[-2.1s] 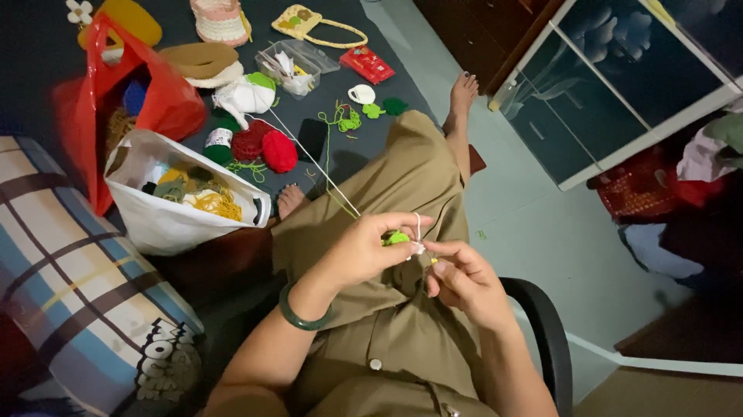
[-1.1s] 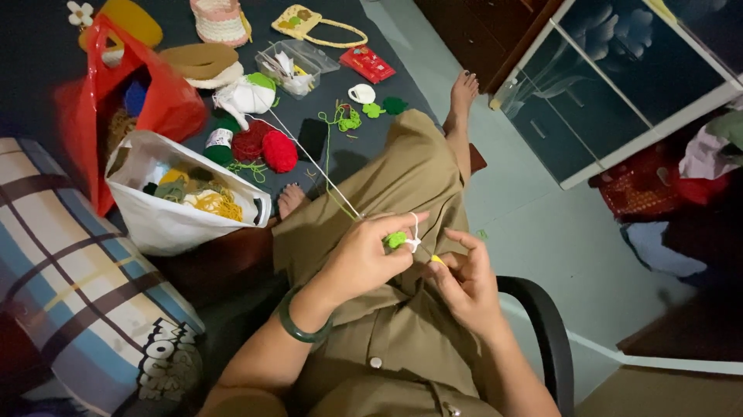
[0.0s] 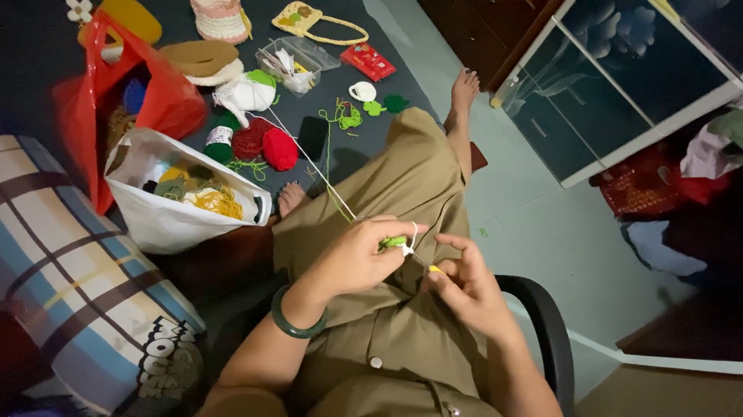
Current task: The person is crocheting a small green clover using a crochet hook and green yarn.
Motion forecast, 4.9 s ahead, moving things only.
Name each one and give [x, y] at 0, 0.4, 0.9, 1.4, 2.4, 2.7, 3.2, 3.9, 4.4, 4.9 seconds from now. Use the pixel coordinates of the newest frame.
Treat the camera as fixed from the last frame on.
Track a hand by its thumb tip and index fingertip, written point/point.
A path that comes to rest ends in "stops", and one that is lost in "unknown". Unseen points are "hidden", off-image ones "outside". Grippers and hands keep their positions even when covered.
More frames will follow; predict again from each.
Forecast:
small green and white crochet piece: [398, 243] [406, 244] [406, 246] [407, 245] [416, 235] [415, 238] [411, 243] [413, 246] [411, 241] [409, 236]
yellow-handled crochet hook: [433, 269] [435, 264] [434, 269] [433, 267] [440, 255] [443, 264] [445, 263] [442, 263] [436, 256] [437, 249]
left hand: [398, 255]/[420, 238] [409, 261]/[428, 237] [406, 256]/[423, 241] [407, 256]/[423, 248] [424, 240]/[436, 219] [417, 242]/[432, 230] [430, 254]/[433, 241] [410, 255]/[417, 238] [425, 247]/[435, 232] [419, 243]/[428, 215]
right hand: [434, 276]/[435, 237] [439, 269]/[423, 243] [440, 276]/[421, 253] [438, 272]/[421, 253] [443, 262]/[436, 237] [449, 267]/[434, 243] [447, 267]/[429, 242] [450, 269]/[428, 246] [444, 260]/[430, 240] [436, 258]/[445, 232]

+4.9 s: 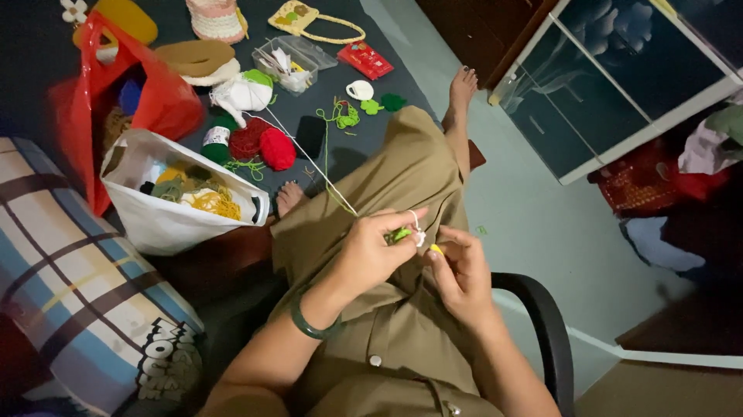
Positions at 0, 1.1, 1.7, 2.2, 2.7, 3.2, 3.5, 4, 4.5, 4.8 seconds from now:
yellow-handled crochet hook: [434, 248] [436, 257] [439, 264] [440, 267] [437, 270] stops
left hand: [416, 241]/[425, 213] [414, 251]/[428, 232] [405, 254]/[416, 243] [408, 253]/[411, 255] [406, 250]/[403, 254] [406, 252]/[405, 252] stops
right hand: [433, 257]/[442, 231] [439, 262]/[423, 239] [441, 269]/[423, 251] [448, 272]/[428, 252] [439, 276]/[420, 258] [436, 269]/[416, 249] stops

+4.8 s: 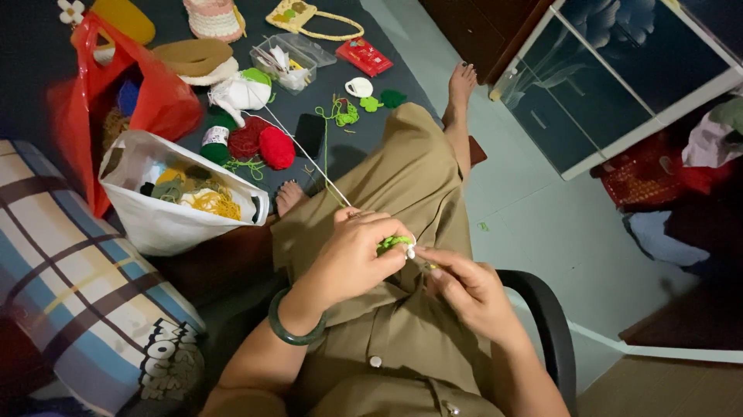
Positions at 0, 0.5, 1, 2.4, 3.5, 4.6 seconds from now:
small green and white crochet piece: [399, 242] [399, 242] [405, 234] [417, 242] [412, 245] [409, 253]
left hand: [404, 252]/[408, 248] [407, 250]/[411, 243] [410, 241]/[418, 233] [412, 251]/[425, 232] [415, 255]/[430, 235] [421, 266]/[417, 259]
right hand: [435, 272]/[413, 252] [434, 269]/[417, 248] [438, 266]/[423, 240] [445, 269]/[435, 251] [447, 268]/[432, 245] [447, 278]/[428, 260]

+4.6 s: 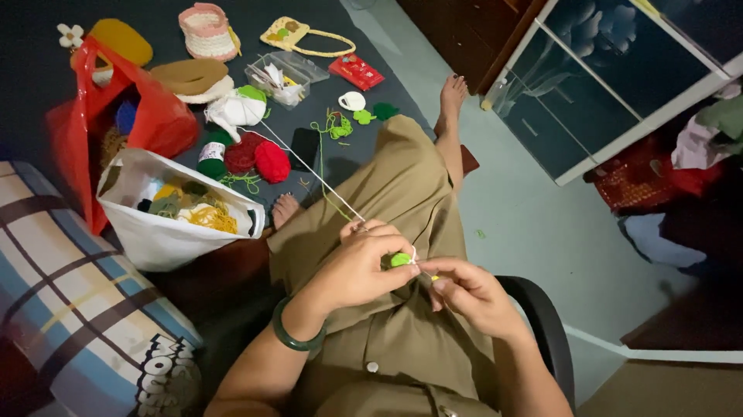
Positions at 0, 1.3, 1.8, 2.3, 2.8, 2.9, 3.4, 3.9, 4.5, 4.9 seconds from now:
small green and white crochet piece: [402, 259] [407, 249] [402, 235] [393, 233] [388, 236] [390, 236] [395, 237] [399, 247] stops
yellow-handled crochet hook: [434, 278] [431, 265] [427, 247] [428, 251] [421, 263] [422, 266] [421, 255] [425, 258] [417, 266] [417, 264]
left hand: [413, 271]/[410, 265] [420, 259]/[427, 237] [410, 249]/[413, 218] [404, 246]/[412, 213] [389, 254]/[406, 235] [393, 251]/[410, 229] [406, 250]/[413, 226] [393, 247]/[398, 247] stops
right hand: [439, 283]/[420, 265] [438, 271]/[421, 246] [423, 256]/[431, 231] [425, 258]/[436, 230] [423, 270]/[421, 241] [427, 267]/[418, 246] [425, 258]/[411, 234] [430, 263]/[416, 242] [419, 270]/[401, 250] [419, 266]/[401, 250]

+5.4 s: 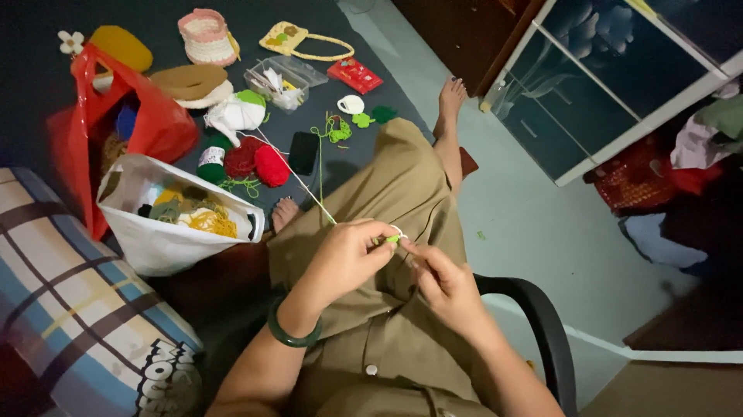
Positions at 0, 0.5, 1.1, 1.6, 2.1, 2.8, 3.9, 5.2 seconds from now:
small green and white crochet piece: [395, 239] [408, 231] [408, 240] [401, 241] [397, 258] [404, 244] [397, 234] [399, 242]
yellow-handled crochet hook: [416, 262] [424, 250] [423, 253] [422, 263] [421, 272] [431, 265] [439, 256] [429, 274]
left hand: [390, 250]/[399, 239] [406, 237]/[411, 224] [405, 244]/[416, 227] [388, 241]/[402, 229] [395, 261]/[400, 257] [412, 260]/[412, 260] [402, 245]/[402, 250] [398, 250]/[403, 245]
right hand: [422, 267]/[405, 246] [429, 257]/[422, 224] [425, 260]/[418, 236] [428, 267]/[410, 239] [431, 276]/[406, 250] [438, 268]/[418, 246] [444, 260]/[433, 248] [427, 265]/[414, 229]

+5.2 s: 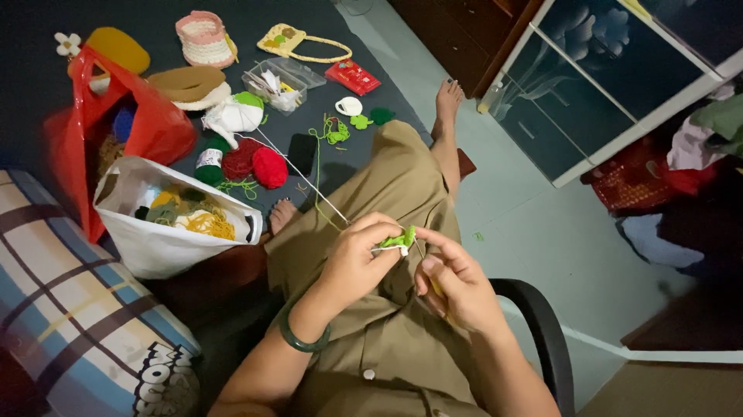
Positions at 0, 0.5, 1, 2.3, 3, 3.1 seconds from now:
small green and white crochet piece: [399, 241] [400, 242] [401, 238] [405, 247] [403, 257] [403, 259]
yellow-handled crochet hook: [430, 273] [429, 269] [424, 254] [424, 256] hidden hidden
left hand: [398, 249]/[403, 244] [398, 247]/[404, 241] [395, 246]/[406, 232] [397, 252]/[409, 246] [397, 256]/[397, 258] [395, 257]/[398, 260]
right hand: [427, 264]/[414, 229] [428, 264]/[414, 231] [427, 258]/[416, 228] [428, 257]/[412, 236] [412, 267]/[411, 273] [413, 269]/[413, 277]

